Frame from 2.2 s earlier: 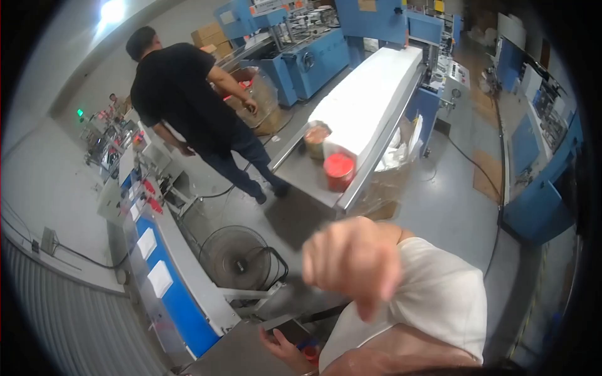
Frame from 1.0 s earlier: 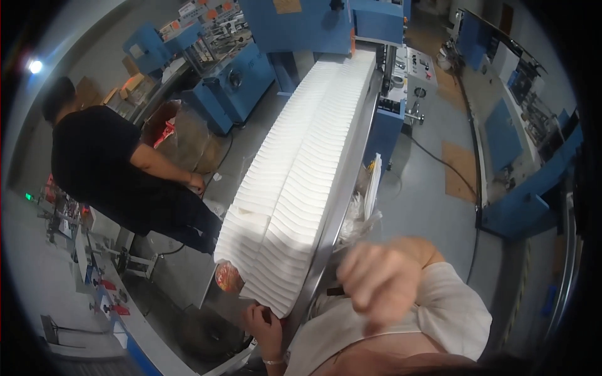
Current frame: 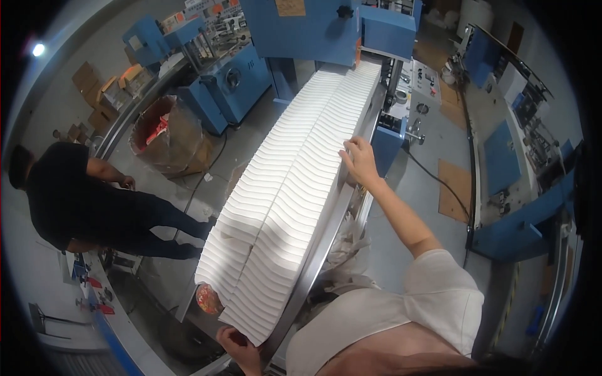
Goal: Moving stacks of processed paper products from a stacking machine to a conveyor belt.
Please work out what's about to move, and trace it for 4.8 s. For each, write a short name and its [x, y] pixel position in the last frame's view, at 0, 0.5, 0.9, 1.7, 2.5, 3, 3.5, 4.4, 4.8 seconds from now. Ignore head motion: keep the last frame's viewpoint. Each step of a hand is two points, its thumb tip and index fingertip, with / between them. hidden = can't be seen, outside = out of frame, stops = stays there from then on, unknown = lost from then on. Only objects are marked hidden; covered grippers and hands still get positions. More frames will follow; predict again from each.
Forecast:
long row of folded white paper: [290, 240] [293, 234] [291, 236] [295, 234] [266, 259] outside outside outside outside
left hand: [250, 334]/[234, 329] [248, 313]/[265, 305] [246, 312]/[258, 300] [263, 310]/[266, 308] [270, 354]/[266, 350] outside outside outside outside
right hand: [344, 152]/[347, 140] [310, 174]/[318, 140] [319, 177]/[318, 134] [328, 177]/[320, 136] [288, 147]/[257, 93] [154, 365]/[108, 347] unknown

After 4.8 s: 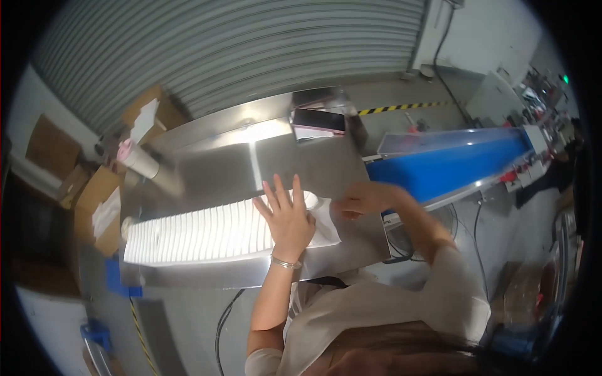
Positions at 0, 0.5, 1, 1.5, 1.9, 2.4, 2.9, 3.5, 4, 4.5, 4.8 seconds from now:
long row of folded white paper: [226, 232] [237, 232] [271, 243] [276, 243] [274, 249] [277, 244] [275, 244] [277, 247] [275, 247] [276, 242] [282, 246]
small white paper stack: hidden hidden hidden [361, 219] [380, 205] [495, 138] [495, 138] [495, 138] [495, 138] [495, 138] hidden
small white paper stack: hidden hidden hidden hidden hidden [353, 209] [461, 140] stops
small white paper stack: hidden hidden hidden hidden hidden hidden [347, 215] [454, 144] stops
small white paper stack: hidden hidden hidden hidden hidden hidden hidden hidden [380, 206] [436, 152] [436, 152]
small white paper stack: hidden hidden hidden hidden hidden hidden hidden hidden hidden [357, 218] [399, 161]
left hand: [309, 210]/[294, 179] [147, 238]/[132, 225] [189, 246]/[172, 221] [178, 240]/[163, 221] [180, 243]/[164, 222] [189, 245]/[171, 223] [191, 247]/[174, 223] [197, 248]/[176, 224] [203, 248]/[180, 222] [210, 246]/[186, 218] [215, 248]/[191, 221]
right hand: [334, 215]/[344, 219] [330, 211]/[334, 201] [349, 219]/[359, 214] [371, 209]/[374, 218] [390, 203]/[394, 196] [374, 208]/[376, 212] [352, 222]/[360, 206] [379, 203]/[379, 203] [405, 201]/[397, 198] [370, 213]/[374, 205] [395, 202]/[388, 204]

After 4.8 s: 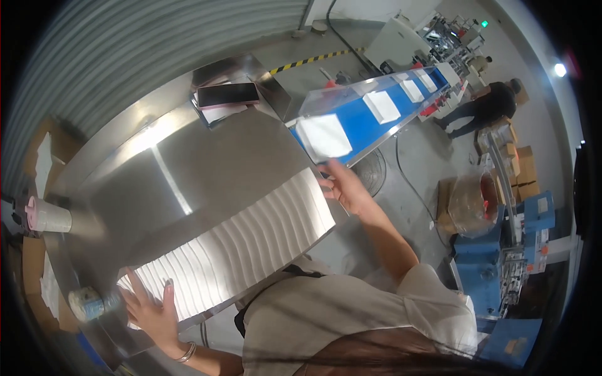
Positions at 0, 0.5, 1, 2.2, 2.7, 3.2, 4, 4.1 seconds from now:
long row of folded white paper: [233, 250] [232, 254] [236, 250] [242, 245] [236, 253] [244, 238] [230, 239] [228, 239]
small white paper stack: hidden [323, 180] [417, 92] [417, 92] [417, 92] [417, 92] hidden hidden
small white paper stack: hidden hidden [321, 197] [449, 89] stops
small white paper stack: hidden hidden hidden [328, 198] [328, 175] [449, 99] stops
small white paper stack: hidden hidden hidden hidden hidden [373, 194] [367, 144] [434, 89]
right hand: [331, 161]/[321, 165] [327, 168]/[319, 167] [312, 177]/[307, 178] [311, 187]/[305, 177] [327, 166]/[322, 152] [310, 179]/[307, 185] [341, 159]/[328, 164] [339, 159]/[324, 166]

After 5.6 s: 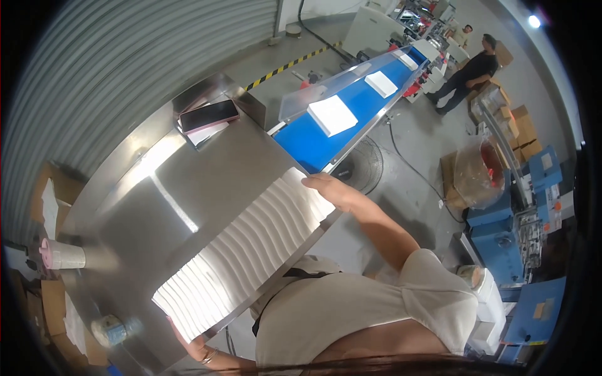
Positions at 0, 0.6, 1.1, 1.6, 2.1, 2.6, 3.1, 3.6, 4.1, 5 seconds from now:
long row of folded white paper: [243, 256] [243, 254] [242, 258] [242, 249] [239, 244] [238, 249] [238, 253] [245, 248] stops
small white paper stack: [312, 193] [445, 65] [445, 65] [445, 65] [445, 65] [445, 65] hidden hidden hidden hidden
small white paper stack: hidden [304, 198] [309, 170] [406, 63] [406, 63] [406, 63] [406, 63] [406, 63] hidden hidden
small white paper stack: hidden hidden hidden [311, 191] [320, 145] [392, 71] [392, 71] [392, 71] [392, 71] hidden
small white paper stack: hidden hidden hidden hidden hidden [302, 196] [305, 149] [330, 110] stops
small white paper stack: hidden hidden hidden hidden hidden hidden hidden hidden [284, 195] [363, 76]
left hand: [175, 321]/[174, 311] [174, 320]/[176, 309] [174, 316]/[178, 304] [196, 241]/[204, 231] [197, 224]/[207, 215] [184, 247]/[195, 236] [175, 301]/[183, 286] [189, 305]/[189, 290] [181, 302]/[187, 286] [189, 301]/[187, 281]
right hand: [302, 180]/[301, 181] [296, 199]/[291, 193] [318, 161]/[311, 156] [294, 186]/[290, 192] [319, 151]/[309, 159] [287, 195]/[284, 195] [321, 151]/[312, 150] [293, 188]/[293, 198] [292, 196]/[289, 180] [290, 199]/[288, 195]

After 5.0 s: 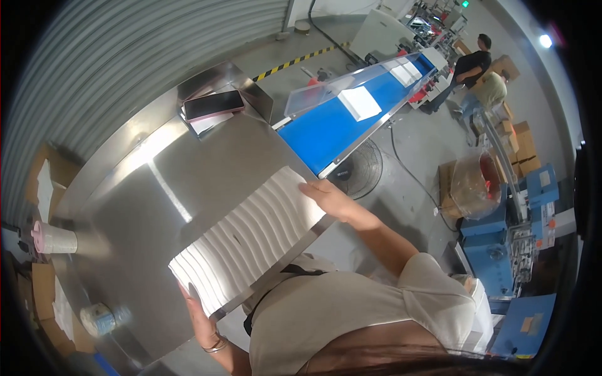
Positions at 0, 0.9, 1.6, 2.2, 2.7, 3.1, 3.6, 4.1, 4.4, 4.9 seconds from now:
long row of folded white paper: [247, 240] [246, 238] [253, 234] [254, 236] [253, 235] [257, 234] [257, 234] [263, 230] [261, 229] [255, 234]
small white paper stack: [304, 193] [398, 77] [398, 77] [398, 77] [398, 77] [398, 77] hidden hidden hidden hidden
small white paper stack: hidden hidden hidden [314, 156] [401, 73] stops
small white paper stack: hidden hidden hidden hidden [306, 194] [379, 88] stops
small white paper stack: hidden hidden hidden hidden hidden hidden [313, 190] [315, 128] stops
small white paper stack: hidden hidden hidden hidden hidden hidden hidden hidden [310, 196] [421, 81]
left hand: [184, 297]/[181, 275] [192, 292]/[183, 271] [204, 287]/[188, 264] [211, 277]/[189, 256] [202, 290]/[184, 257] [221, 280]/[195, 250] [222, 277]/[198, 251] [230, 275]/[202, 247] [228, 275]/[201, 247] [208, 275]/[201, 250]
right hand: [297, 195]/[293, 191] [313, 163]/[304, 165] [315, 163]/[307, 164] [329, 151]/[318, 155] [301, 187]/[294, 177] [297, 188]/[300, 190] [302, 180]/[295, 169] [293, 191]/[291, 191] [298, 191]/[291, 177] [325, 152]/[315, 155]

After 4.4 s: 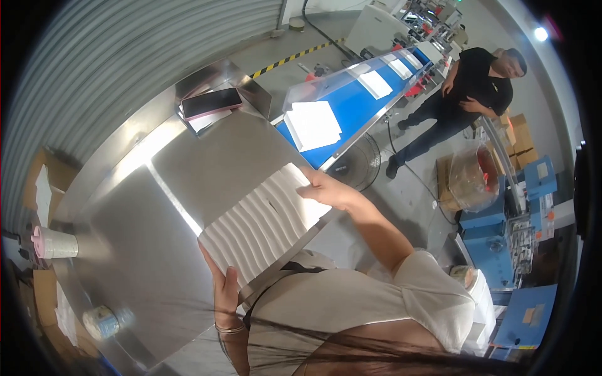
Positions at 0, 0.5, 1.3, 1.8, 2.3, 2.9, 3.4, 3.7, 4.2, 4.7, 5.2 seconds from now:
long row of folded white paper: [262, 226] [256, 231] [256, 231] [227, 226] [221, 233] [223, 229] [232, 231] [225, 225] [255, 202] [266, 196] [263, 198]
small white paper stack: [309, 191] [413, 77] [413, 77] [413, 77] [413, 77] [413, 77] hidden hidden hidden hidden hidden
small white paper stack: hidden hidden hidden hidden [258, 223] [348, 110] stops
small white paper stack: hidden hidden hidden hidden hidden hidden [258, 217] [268, 207] [317, 121] stops
small white paper stack: hidden hidden hidden hidden hidden hidden hidden hidden hidden [291, 178] [307, 143]
left hand: [230, 272]/[202, 245] [210, 272]/[202, 247] [217, 267]/[208, 246] [196, 258]/[197, 235] [185, 264]/[188, 239] [193, 265]/[190, 238] [201, 261]/[197, 231] [195, 259]/[192, 228] [230, 230]/[219, 209] unknown
right hand: [297, 187]/[289, 173] [323, 147]/[313, 151] [323, 152]/[310, 156] [241, 200]/[252, 206] [249, 193]/[253, 183] [262, 175]/[263, 178] [258, 204]/[261, 186] [272, 198]/[275, 174] [287, 167]/[282, 171] [287, 168]/[285, 171] [321, 141]/[308, 143]

